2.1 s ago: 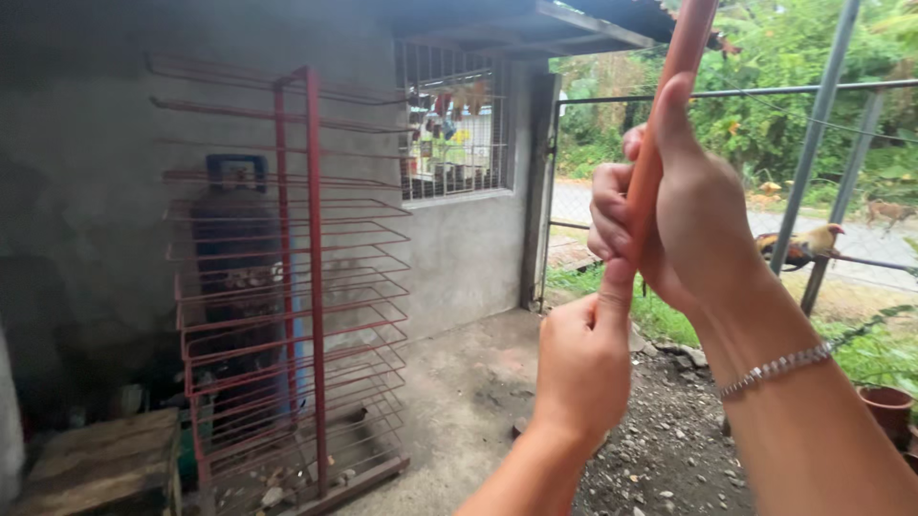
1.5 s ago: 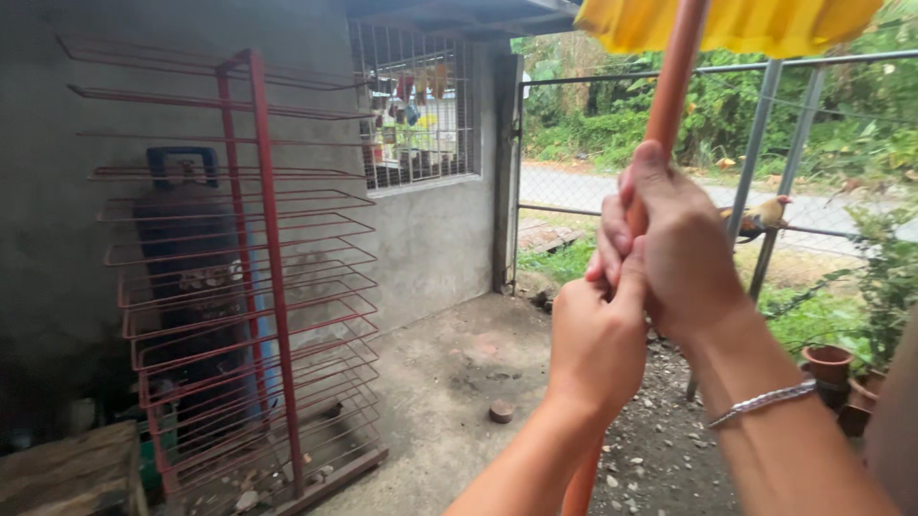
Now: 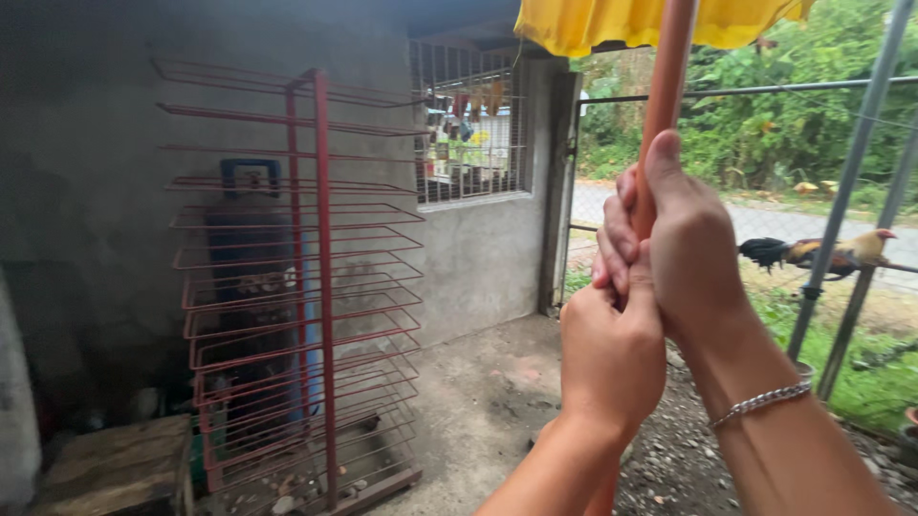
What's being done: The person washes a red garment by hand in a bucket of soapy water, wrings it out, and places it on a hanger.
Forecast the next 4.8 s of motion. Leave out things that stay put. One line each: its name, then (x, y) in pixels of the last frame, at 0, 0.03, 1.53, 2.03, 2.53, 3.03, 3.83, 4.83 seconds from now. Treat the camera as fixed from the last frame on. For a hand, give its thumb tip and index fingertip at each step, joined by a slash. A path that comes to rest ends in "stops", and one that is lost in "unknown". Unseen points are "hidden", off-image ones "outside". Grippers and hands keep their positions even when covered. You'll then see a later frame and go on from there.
long orange pole with hook: (643, 229) (643, 230) (662, 397) (694, 503) (648, 421) hidden hidden (419, 314)
left hand: (643, 251)/(658, 284) (645, 247)/(659, 281) (735, 271)/(732, 313) unknown
right hand: (678, 132)/(630, 195) (681, 127)/(630, 191) outside/(644, 108) unknown

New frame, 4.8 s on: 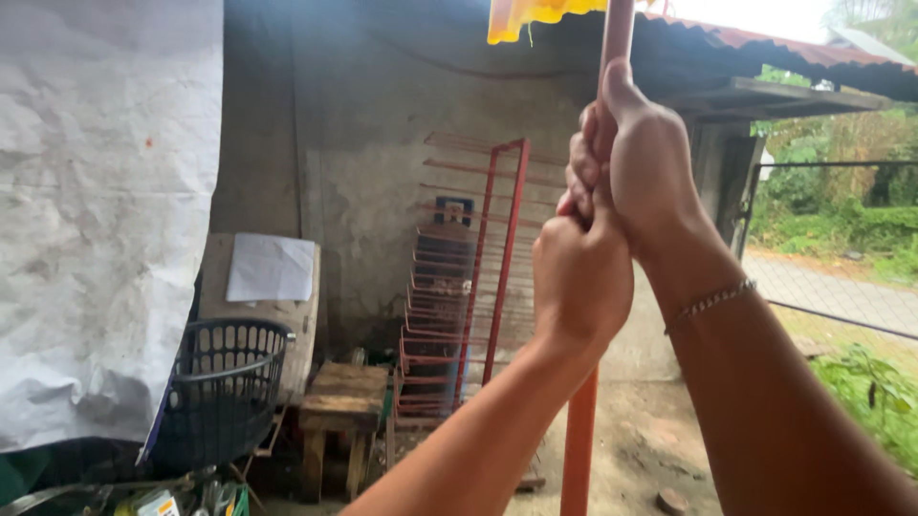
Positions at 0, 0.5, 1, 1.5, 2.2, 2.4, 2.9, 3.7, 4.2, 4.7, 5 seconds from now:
long orange pole with hook: (595, 244) (591, 233) (595, 211) (589, 221) (578, 255) (574, 255) (555, 255) (542, 253) (530, 260) stops
yellow garment: (545, 14) (595, 24) outside outside outside (644, 1) hidden hidden hidden hidden hidden
left hand: (601, 180)/(622, 211) (586, 205)/(608, 229) (593, 145)/(621, 180) (590, 122)/(622, 168) (582, 100)/(599, 159) (578, 95)/(593, 160) (571, 105)/(581, 160) (562, 70)/(566, 130) (553, 64)/(539, 133) (547, 75)/(542, 137) (543, 85)/(540, 147)
right hand: (630, 58)/(594, 133) (575, 165)/(586, 165) (616, 39)/(587, 103) (622, 9)/(594, 85) outside/(582, 65) outside/(575, 59) (594, 5)/(569, 62) (561, 13)/(574, 33) (545, 27)/(552, 45) (545, 33)/(547, 50) (547, 19)/(555, 42)

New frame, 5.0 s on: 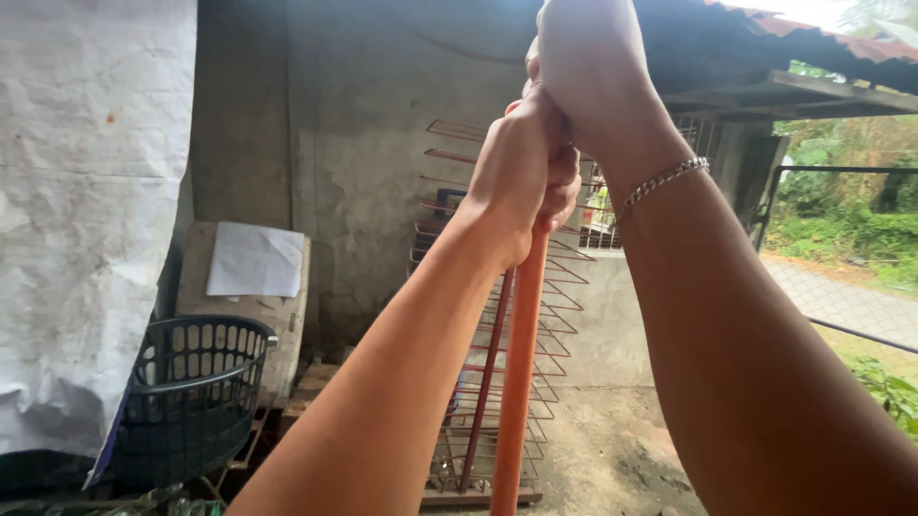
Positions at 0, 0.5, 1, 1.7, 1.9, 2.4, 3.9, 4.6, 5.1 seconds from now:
long orange pole with hook: (532, 261) (531, 266) (544, 268) (556, 274) (556, 275) (560, 275) (554, 293) (560, 277) (536, 308)
left hand: (545, 73)/(542, 142) (541, 74)/(546, 149) (563, 97)/(576, 152) (569, 102)/(588, 156) (572, 97)/(586, 164) (566, 119)/(582, 175) (552, 177)/(582, 231) (554, 214)/(590, 263) (518, 285)/(555, 364)
right hand: outside/(559, 25) (545, 14)/(545, 37) (567, 27)/(564, 53) (569, 35)/(573, 54) (575, 36)/(577, 53) (580, 26)/(571, 80) (557, 98)/(557, 148) (556, 134)/(557, 188) (511, 204)/(530, 253)

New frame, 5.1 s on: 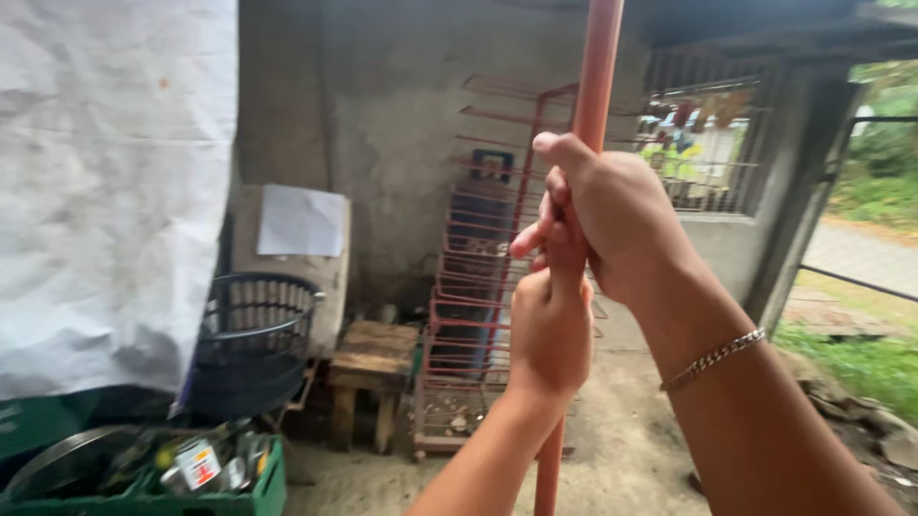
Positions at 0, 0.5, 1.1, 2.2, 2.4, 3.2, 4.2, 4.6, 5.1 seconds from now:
long orange pole with hook: (571, 251) (464, 310) (249, 300) outside outside outside hidden hidden hidden
left hand: (553, 229)/(589, 309) (459, 348)/(489, 406) (139, 88)/(259, 147) outside outside outside unknown
right hand: (547, 146)/(566, 194) (423, 265)/(446, 308) (234, 391)/(250, 427) outside outside outside unknown

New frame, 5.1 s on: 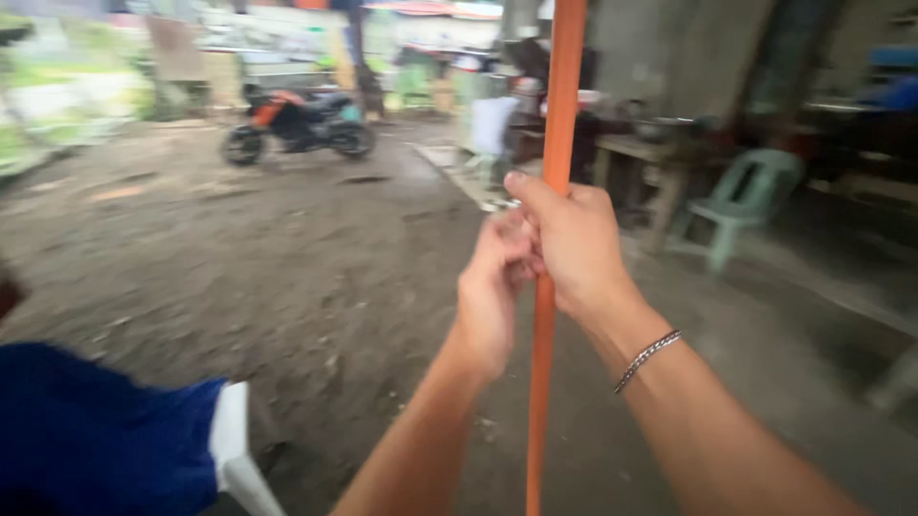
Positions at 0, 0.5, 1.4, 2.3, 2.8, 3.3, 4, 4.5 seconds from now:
long orange pole with hook: (549, 258) (377, 240) (187, 220) (168, 243) (66, 292) (4, 338) outside outside
left hand: (513, 233)/(531, 210) (392, 39)/(409, 90) (198, 174)/(229, 210) (209, 208)/(242, 241) (88, 203)/(71, 227) (16, 278)/(59, 301) outside/(19, 305) outside
right hand: (513, 174)/(528, 211) (364, 222)/(379, 243) (162, 93)/(165, 123) (159, 112)/(202, 151) (101, 271)/(104, 282) (105, 317)/(96, 342) outside outside

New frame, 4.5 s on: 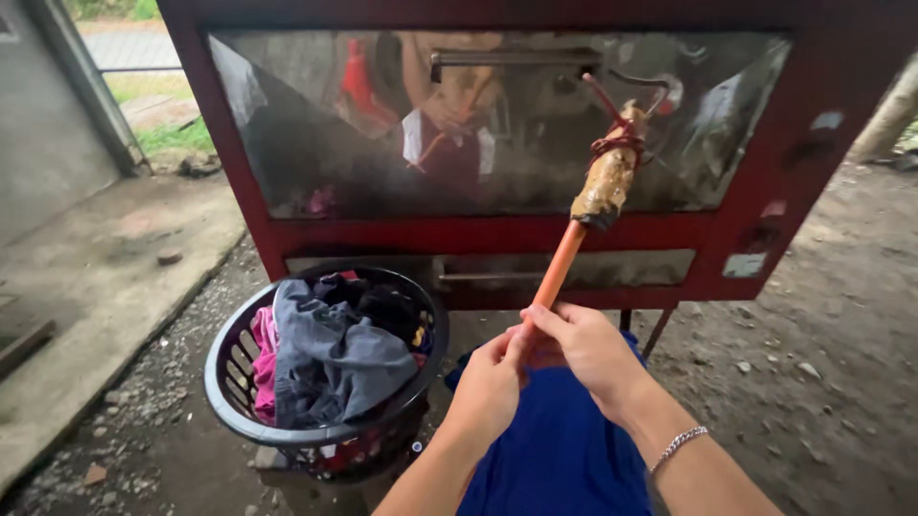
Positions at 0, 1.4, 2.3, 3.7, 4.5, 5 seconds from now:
long orange pole with hook: (514, 358) (376, 249) (403, 260) (429, 464) stops
left hand: (527, 327)/(547, 332) (376, 155)/(381, 174) (373, 231)/(362, 224) outside outside outside
right hand: (538, 310)/(523, 326) (370, 212)/(366, 224) (403, 232)/(417, 221) outside outside outside

